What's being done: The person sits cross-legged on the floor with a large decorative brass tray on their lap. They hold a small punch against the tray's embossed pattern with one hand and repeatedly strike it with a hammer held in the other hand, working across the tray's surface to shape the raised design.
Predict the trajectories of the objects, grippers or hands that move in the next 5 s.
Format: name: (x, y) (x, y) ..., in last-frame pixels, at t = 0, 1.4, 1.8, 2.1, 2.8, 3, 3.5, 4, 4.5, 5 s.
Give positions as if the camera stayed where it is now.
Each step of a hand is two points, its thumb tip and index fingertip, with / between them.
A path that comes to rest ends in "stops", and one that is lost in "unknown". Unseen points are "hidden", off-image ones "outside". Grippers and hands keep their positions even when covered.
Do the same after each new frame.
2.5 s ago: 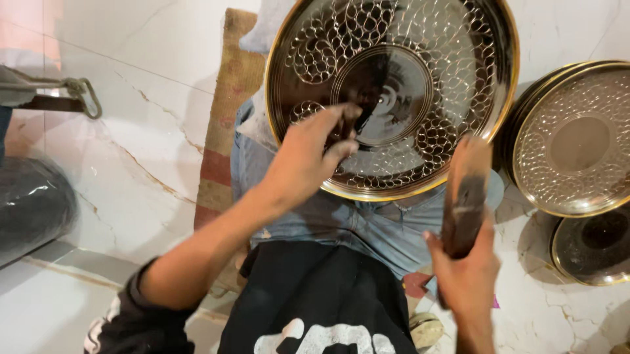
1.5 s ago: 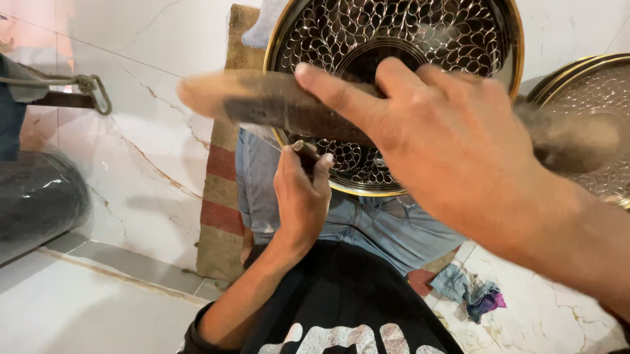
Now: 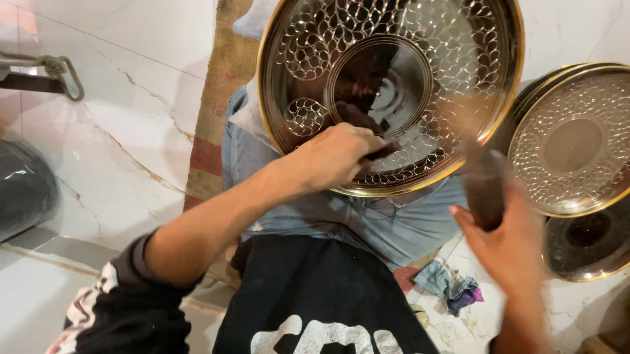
wooden striking mallet: (485, 187) (434, 117) (433, 121) (362, 96) (460, 124) (459, 122) (488, 189) (437, 224) (468, 142) (503, 171)
small metal punch: (378, 151) (311, 146) (300, 157) (298, 158) (315, 148) (326, 145) (377, 145) (377, 139) (313, 112) (347, 131)
left hand: (375, 171)/(382, 150) (329, 150)/(314, 135) (324, 153)/(307, 152) (321, 154)/(305, 154) (332, 148)/(322, 146) (341, 149)/(330, 141) (374, 162)/(385, 139) (382, 152)/(400, 132) (336, 119)/(325, 102) (365, 140)/(353, 115)
right hand: (457, 210)/(502, 159) (444, 134)/(378, 78) (432, 124)/(356, 77) (361, 123)/outside (431, 129)/(363, 81) (446, 121)/(381, 82) (481, 220)/(484, 161) (416, 236)/(463, 209) (423, 162)/(491, 127) (476, 176)/(470, 111)

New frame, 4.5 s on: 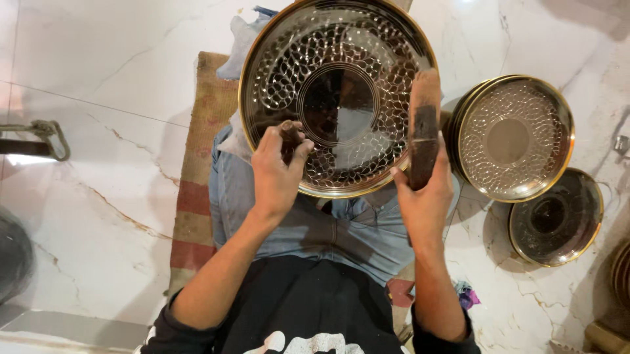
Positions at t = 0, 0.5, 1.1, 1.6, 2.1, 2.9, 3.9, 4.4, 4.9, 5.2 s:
wooden striking mallet: (424, 148) (455, 162) (452, 139) (451, 202) (432, 261) (431, 258) (431, 127) (442, 130) (444, 198) (428, 243)
small metal punch: (289, 139) (321, 152) (331, 146) (364, 156) (376, 195) (377, 192) (315, 146) (331, 135) (366, 157) (374, 182)
left hand: (310, 142)/(298, 129) (338, 157)/(324, 137) (339, 158)/(338, 137) (357, 171)/(373, 154) (359, 202)/(382, 198) (361, 200)/(389, 195) (331, 154)/(317, 135) (338, 151)/(333, 127) (358, 169)/(380, 151) (361, 185)/(391, 182)
right hand: (392, 171)/(438, 132) (437, 173)/(417, 118) (434, 144)/(390, 85) (440, 204)/(472, 157) (400, 253)/(441, 238) (398, 257)/(432, 243) (422, 140)/(400, 76) (441, 164)/(411, 102) (424, 214)/(451, 178) (400, 244)/(422, 238)

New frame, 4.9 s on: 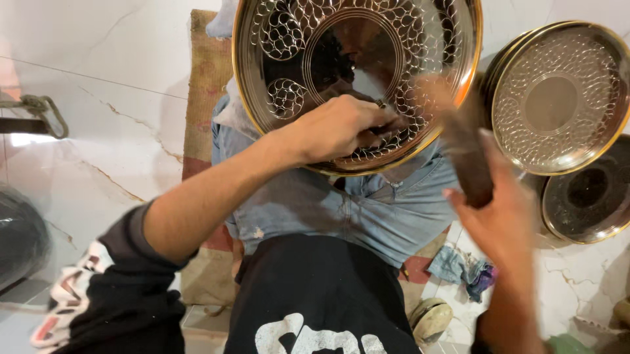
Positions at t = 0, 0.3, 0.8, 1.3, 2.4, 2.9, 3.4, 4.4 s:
wooden striking mallet: (472, 172) (450, 220) (447, 218) (456, 215) (470, 68) (479, 89) (505, 169) (457, 189)
small metal punch: (384, 127) (393, 155) (398, 140) (394, 147) (322, 100) (347, 92) (393, 121) (397, 123)
left hand: (374, 141)/(400, 120) (378, 159)/(412, 155) (374, 154)/(414, 135) (376, 157)/(416, 148) (341, 109)/(322, 88) (356, 110)/(353, 78) (379, 136)/(408, 115) (381, 138)/(414, 120)
right hand: (448, 190)/(482, 149) (419, 221)/(443, 215) (411, 221)/(469, 201) (425, 218)/(463, 201) (439, 95)/outside (475, 115)/(452, 42) (459, 186)/(528, 147) (441, 196)/(489, 158)

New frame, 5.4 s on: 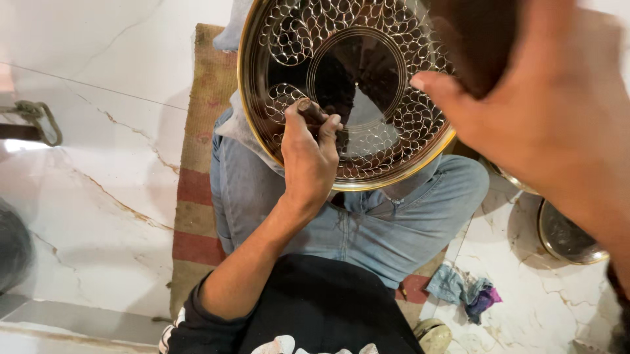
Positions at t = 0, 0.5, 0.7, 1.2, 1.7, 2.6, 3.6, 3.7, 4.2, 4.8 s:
wooden striking mallet: (482, 54) (472, 106) (494, 136) (465, 209) (460, 209) (463, 99) (551, 117) (489, 161) (486, 187) (527, 108)
small metal punch: (311, 113) (346, 104) (370, 104) (399, 121) (401, 147) (311, 107) (379, 104) (378, 110) (391, 116) (369, 97)
left hand: (335, 117)/(315, 106) (355, 116)/(350, 90) (366, 125)/(376, 94) (383, 136)/(415, 117) (366, 145)/(409, 147) (334, 113)/(314, 100) (372, 123)/(380, 97) (367, 125)/(387, 105) (378, 132)/(412, 110) (366, 119)/(380, 84)
right hand: (435, 81)/outside (483, 124)/(452, 31) (488, 158)/(495, 91) (423, 223)/(480, 197) (429, 210)/(487, 193) (490, 136)/(455, 56) (484, 155)/(522, 116) (474, 164)/(516, 139) (448, 202)/(517, 164) (491, 158)/(526, 86)

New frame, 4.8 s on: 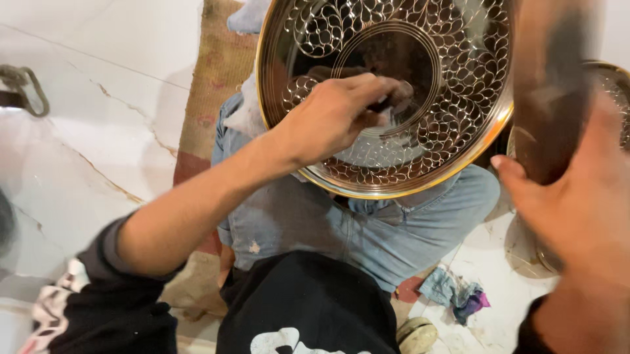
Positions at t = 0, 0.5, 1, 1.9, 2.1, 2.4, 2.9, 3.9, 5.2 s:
wooden striking mallet: (551, 123) (509, 151) (528, 211) (542, 110) (584, 64) (584, 127) (488, 206) (397, 275) (397, 275)
small metal punch: (391, 97) (339, 92) (424, 134) (333, 105) (331, 107) (371, 93) (415, 125) (274, 145) (190, 82)
left hand: (384, 120)/(404, 85) (347, 100)/(349, 85) (398, 147)/(444, 134) (356, 114)/(337, 96) (355, 113)/(335, 97) (375, 114)/(377, 84) (391, 134)/(414, 123) (288, 145)/(283, 133) (208, 72)/(211, 77)
right hand: (507, 172)/(558, 102) (510, 169)/(492, 75) (470, 215)/(551, 202) (519, 143)/(514, 55) (477, 83)/(504, 4) (535, 150)/(536, 58) (456, 209)/(513, 179) (451, 213)/(432, 199) (327, 293)/(306, 269)

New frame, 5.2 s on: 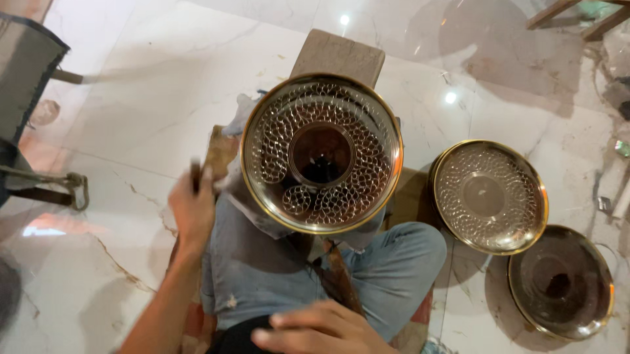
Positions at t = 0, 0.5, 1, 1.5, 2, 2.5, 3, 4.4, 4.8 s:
wooden striking mallet: (342, 285) (342, 285) (342, 285) (342, 285) (342, 285) (342, 285) (378, 329) (366, 150) (367, 155)
small metal punch: (196, 177) (342, 50) (490, 309) (440, 336) (305, 261) (295, 177) (309, 196) (349, 197) (356, 201)
left hand: (209, 169)/(212, 174) (331, 43)/(326, 33) (483, 274)/(537, 270) outside/(449, 346) (323, 256)/(321, 254) (299, 189)/(297, 169) (323, 201)/(316, 187) (335, 213)/(356, 187) (350, 221)/(357, 197)
right hand: (299, 346)/(277, 318) outside (311, 154)/(314, 142) (502, 34)/(505, 10) (405, 172)/(419, 160) (425, 145)/(442, 120) outside/(401, 345) (444, 233)/(443, 187) (436, 236)/(466, 193)

